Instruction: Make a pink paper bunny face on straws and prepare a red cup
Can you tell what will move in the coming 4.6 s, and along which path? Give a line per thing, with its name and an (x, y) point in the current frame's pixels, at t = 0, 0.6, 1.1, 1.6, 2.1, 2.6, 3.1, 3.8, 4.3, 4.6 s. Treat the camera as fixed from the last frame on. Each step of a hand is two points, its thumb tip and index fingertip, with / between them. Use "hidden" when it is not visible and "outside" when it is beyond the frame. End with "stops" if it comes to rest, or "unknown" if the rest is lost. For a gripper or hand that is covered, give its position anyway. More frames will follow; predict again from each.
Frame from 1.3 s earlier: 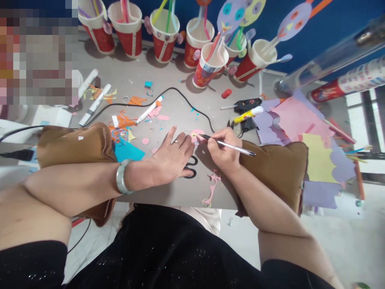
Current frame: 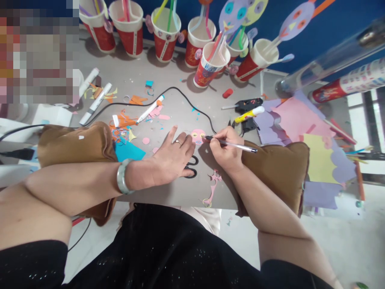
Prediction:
black and white pen: (230, 144) (230, 144) (231, 144) (230, 144) (234, 144) (231, 144) (230, 144) (231, 144) (240, 145) (241, 144)
right hand: (212, 137)/(216, 140) (212, 137)/(216, 140) (211, 137)/(216, 141) (212, 137)/(217, 140) (215, 138)/(218, 140) (212, 138)/(216, 141) (212, 138)/(216, 140) (212, 137)/(216, 140) (220, 135)/(222, 136) (222, 132)/(225, 132)

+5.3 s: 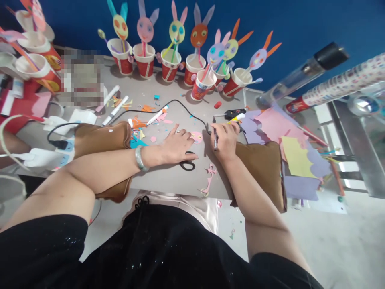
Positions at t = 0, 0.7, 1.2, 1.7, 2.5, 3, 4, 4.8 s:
black and white pen: (215, 138) (209, 141) (208, 139) (211, 134) (211, 135) (204, 132) hidden hidden
small orange paper cutout: hidden (153, 116) (153, 116) (153, 116) (150, 116) (168, 119) (208, 126) (207, 136)
left hand: (197, 155)/(191, 142) (164, 98)/(167, 97) (147, 100)/(151, 96) (138, 106)/(142, 100) (142, 110)/(145, 108) unknown
right hand: (212, 131)/(207, 126) (215, 136)/(205, 130) (214, 136)/(204, 129) (215, 137)/(206, 129) (209, 136)/(207, 127) (209, 135)/(210, 123) (205, 132)/(204, 131) (204, 133)/(206, 136)

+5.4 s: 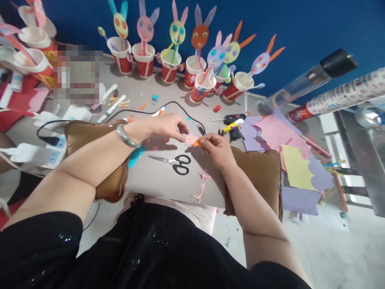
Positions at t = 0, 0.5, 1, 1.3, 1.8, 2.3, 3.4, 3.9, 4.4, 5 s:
left hand: (182, 141)/(186, 137) (199, 137)/(199, 132) (200, 135)/(200, 133) (198, 135)/(198, 135) (196, 142)/(199, 141) (194, 146)/(197, 145) (197, 144)/(196, 145) (197, 139)/(196, 141) (195, 140)/(195, 142) (198, 136)/(197, 138)
right hand: (197, 138)/(199, 142) (204, 134)/(202, 140) (194, 139)/(198, 147) (193, 141)/(198, 148) (192, 146)/(198, 151) (192, 149)/(195, 153) (191, 146)/(199, 152) (197, 139)/(200, 148) (192, 141)/(198, 147) (196, 138)/(197, 146)

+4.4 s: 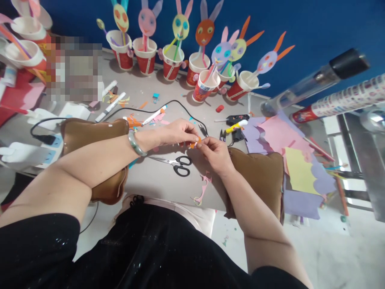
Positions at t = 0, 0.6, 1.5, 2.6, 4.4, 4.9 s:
small orange paper cutout: (196, 143) (196, 142) (196, 143) (183, 116) hidden (182, 127)
yellow glue stick: (236, 126) (236, 126) (236, 126) (236, 126) (236, 126) (228, 124)
left hand: (197, 141)/(197, 144) (200, 137)/(199, 139) (195, 139)/(193, 142) (180, 112)/(179, 114) unknown
right hand: (195, 142)/(200, 148) (198, 139)/(199, 147) (190, 143)/(199, 152) (178, 146)/(187, 127) (176, 158)/(176, 155) unknown

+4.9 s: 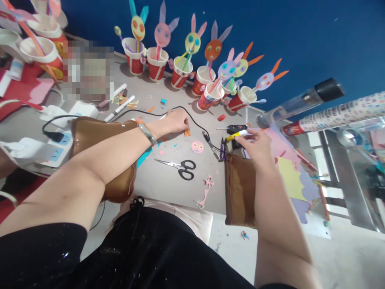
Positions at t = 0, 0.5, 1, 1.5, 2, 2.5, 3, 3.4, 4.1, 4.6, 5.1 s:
yellow glue stick: (230, 133) (224, 131) (203, 127) (198, 127) (201, 127) (196, 127) (197, 128) (195, 129) (195, 127) (194, 129) (198, 128)

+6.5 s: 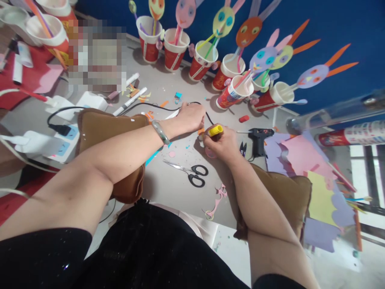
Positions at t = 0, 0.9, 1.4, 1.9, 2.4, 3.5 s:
small orange paper cutout: (201, 131) (201, 131) (201, 131) (211, 111) (213, 127) (216, 146)
yellow glue stick: (214, 131) (217, 128) (220, 129) (198, 151) (187, 157) (187, 157)
left hand: (198, 124)/(200, 126) (198, 123)/(199, 125) (199, 123)/(199, 125) (209, 105)/(204, 108) (213, 123)/(209, 124) (217, 140)/(215, 141)
right hand: (203, 135)/(205, 137) (208, 132)/(211, 133) (208, 134)/(211, 135) (192, 156)/(196, 150) (223, 136)/(227, 138) (217, 142)/(220, 146)

